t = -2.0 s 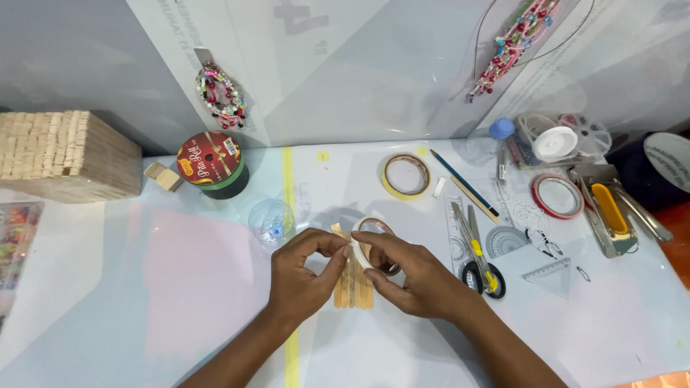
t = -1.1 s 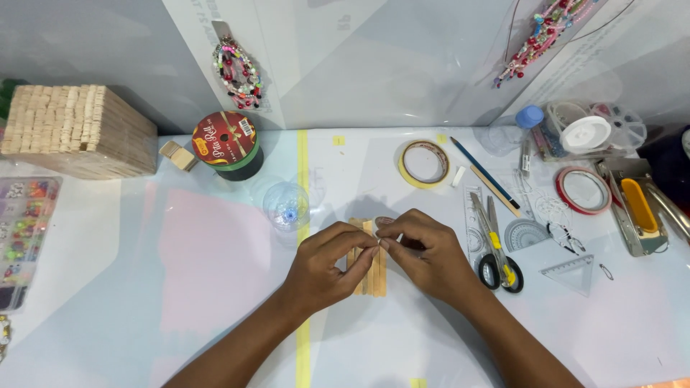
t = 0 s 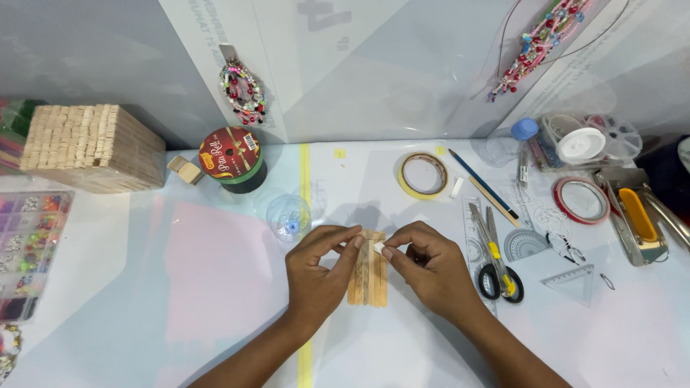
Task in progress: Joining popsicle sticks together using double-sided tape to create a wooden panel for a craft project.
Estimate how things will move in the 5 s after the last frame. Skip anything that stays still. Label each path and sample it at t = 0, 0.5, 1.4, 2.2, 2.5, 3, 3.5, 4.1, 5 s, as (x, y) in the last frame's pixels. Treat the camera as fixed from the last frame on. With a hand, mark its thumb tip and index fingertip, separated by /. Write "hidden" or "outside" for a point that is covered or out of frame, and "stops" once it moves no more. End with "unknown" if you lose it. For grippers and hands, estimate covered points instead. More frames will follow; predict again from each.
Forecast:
white double-sided tape roll: (403, 252) (403, 253) (402, 270) (400, 271) (400, 270) (407, 263) (401, 265) (411, 259) (411, 257)
left hand: (360, 239)/(362, 227) (371, 252)/(376, 234) (376, 261)/(386, 246) (377, 263)/(386, 249) (379, 264)/(386, 248) (379, 260)/(384, 248) (368, 252)/(368, 244) (360, 248)/(357, 238) (360, 248)/(356, 231)
right hand: (386, 251)/(386, 252) (387, 254)/(386, 253) (389, 264)/(389, 266) (386, 264)/(388, 267) (385, 263)/(388, 266) (386, 260)/(385, 261) (384, 261)/(378, 257) (391, 256)/(390, 252) (395, 250)/(391, 247)

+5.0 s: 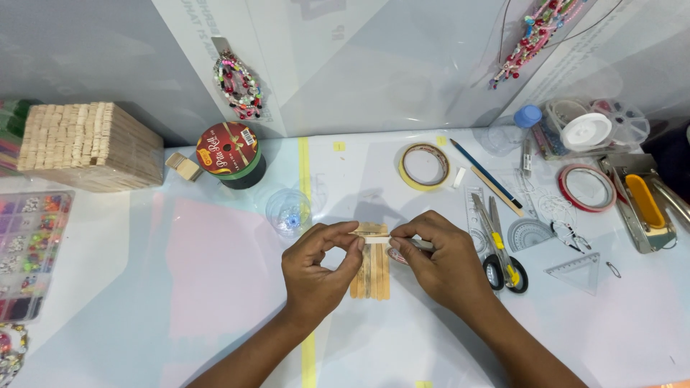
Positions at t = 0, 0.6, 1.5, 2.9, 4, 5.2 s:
white double-sided tape roll: (412, 249) (411, 249) (412, 250) (419, 246) (407, 243) (433, 264)
short popsicle stick piece: (374, 240) (374, 240) (374, 240) (375, 240) (380, 238) (348, 229)
left hand: (360, 241)/(355, 224) (361, 241)/(355, 226) (360, 241)/(355, 225) (358, 238)/(361, 226) (370, 245)/(376, 226) (338, 225)/(340, 224)
right hand: (396, 242)/(392, 240) (395, 240)/(391, 236) (395, 240)/(392, 236) (401, 240)/(399, 231) (416, 234)/(414, 225) (413, 296)/(413, 294)

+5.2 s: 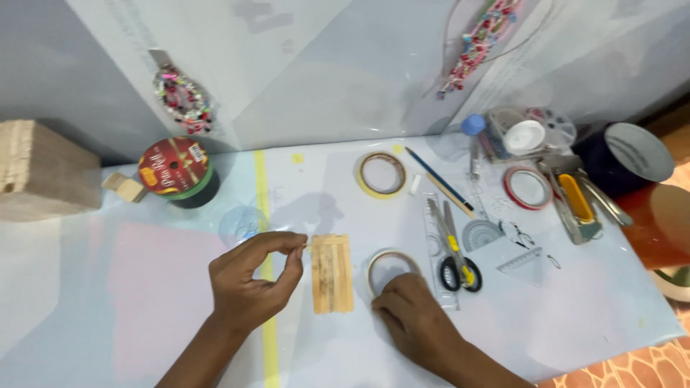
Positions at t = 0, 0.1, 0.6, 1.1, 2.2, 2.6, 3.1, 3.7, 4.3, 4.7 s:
white double-sided tape roll: (392, 275) (393, 278) (395, 318) stops
short popsicle stick piece: (306, 246) (304, 249) (295, 266) (285, 282) (247, 300) hidden hidden hidden hidden hidden
wooden popsicle stick: (450, 195) (450, 195) hidden hidden (347, 252) (343, 246) (337, 247) stops
left hand: (295, 243)/(297, 242) (302, 253)/(307, 250) (310, 257)/(315, 255) (264, 297)/(271, 295) (332, 305)/(338, 292) (287, 268)/(296, 275) (304, 257)/(313, 245) (294, 253)/(305, 245) (318, 269)/(316, 249) (316, 265)/(313, 245)
right hand: (376, 306)/(376, 305) (378, 314)/(376, 308) (452, 192)/(451, 192) (459, 188)/(460, 185) (371, 253)/(364, 255) (353, 254)/(347, 247) (348, 251)/(340, 247) (356, 241)/(349, 237) (367, 247)/(361, 242) (357, 254)/(352, 249)

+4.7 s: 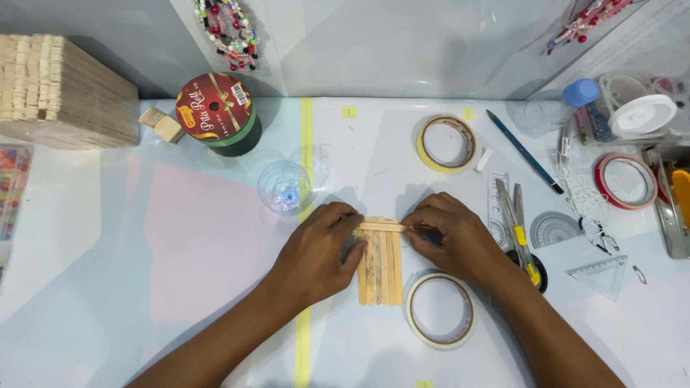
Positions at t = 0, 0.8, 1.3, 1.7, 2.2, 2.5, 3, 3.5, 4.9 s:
wooden popsicle stick: (389, 227) (389, 224) (391, 224) (390, 223) (390, 224) (390, 224) (375, 245) (373, 250) (369, 240)
yellow utility knife: (519, 233) (519, 233) (519, 233) (519, 233) (519, 233) (519, 233) (519, 233) (519, 233) (503, 222)
left hand: (360, 240)/(360, 217) (358, 227)/(361, 218) (359, 228)/(361, 218) (358, 228)/(361, 219) (356, 231)/(358, 218) (357, 231)/(359, 216) (376, 248)/(379, 240) (380, 252)/(379, 252) (363, 242)/(365, 249)
right hand: (407, 233)/(402, 226) (404, 228)/(397, 220) (405, 228)/(398, 220) (402, 228)/(398, 222) (402, 228)/(399, 221) (404, 228)/(400, 222) (392, 244)/(389, 240) (387, 251)/(387, 247) (493, 254)/(512, 231)

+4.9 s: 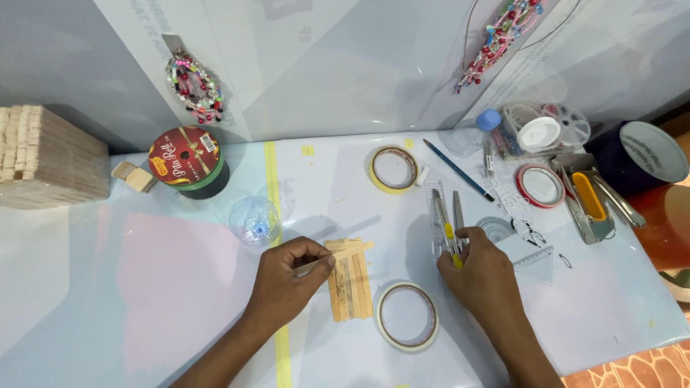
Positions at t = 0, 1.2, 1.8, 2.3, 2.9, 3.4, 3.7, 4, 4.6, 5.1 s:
black-handled scissors: (457, 232) (461, 245) (472, 243) (398, 310) (347, 299) stops
yellow utility knife: (447, 228) (416, 224) stops
right hand: (444, 257)/(457, 237) (457, 264)/(468, 255) (469, 264)/(486, 248) (400, 343)/(394, 316) (350, 328)/(342, 301) (345, 328)/(337, 298) (344, 326)/(336, 297) (345, 326)/(337, 298) (343, 327)/(335, 302) (339, 324)/(332, 301)

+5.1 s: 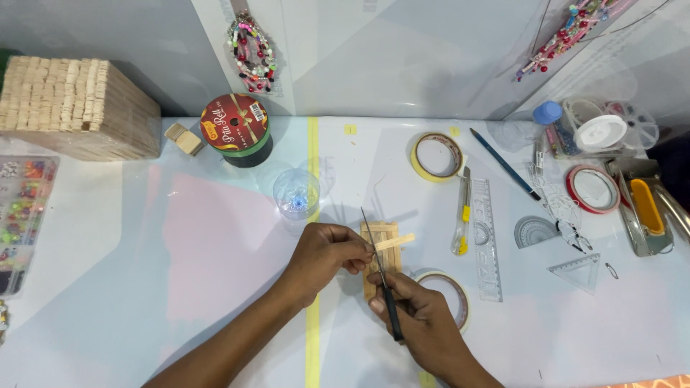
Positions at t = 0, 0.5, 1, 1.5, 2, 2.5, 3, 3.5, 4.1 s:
wooden popsicle stick: (377, 247) (365, 251) (364, 230) (297, 171) (290, 167) (283, 182) (305, 193) (385, 229) (386, 239)
short popsicle stick piece: hidden hidden (360, 175) (360, 175) (360, 175) (336, 211) (292, 276) hidden hidden
black-handled scissors: (384, 281) (381, 283) (485, 234) (514, 240) stops
left hand: (369, 251)/(371, 254) (364, 251)/(369, 255) (370, 232)/(373, 230) (295, 180)/(301, 174) (295, 176)/(293, 166) (283, 171)/(277, 150) (295, 181)/(285, 177) (368, 225)/(362, 227) (361, 236)/(370, 230)
right hand: (373, 304)/(366, 281) (370, 301)/(363, 285) (467, 260)/(484, 244) (499, 262)/(520, 252) (378, 184)/(378, 176) (349, 215)/(346, 208) (310, 264)/(310, 263) (395, 237)/(387, 221) (404, 246)/(394, 235)

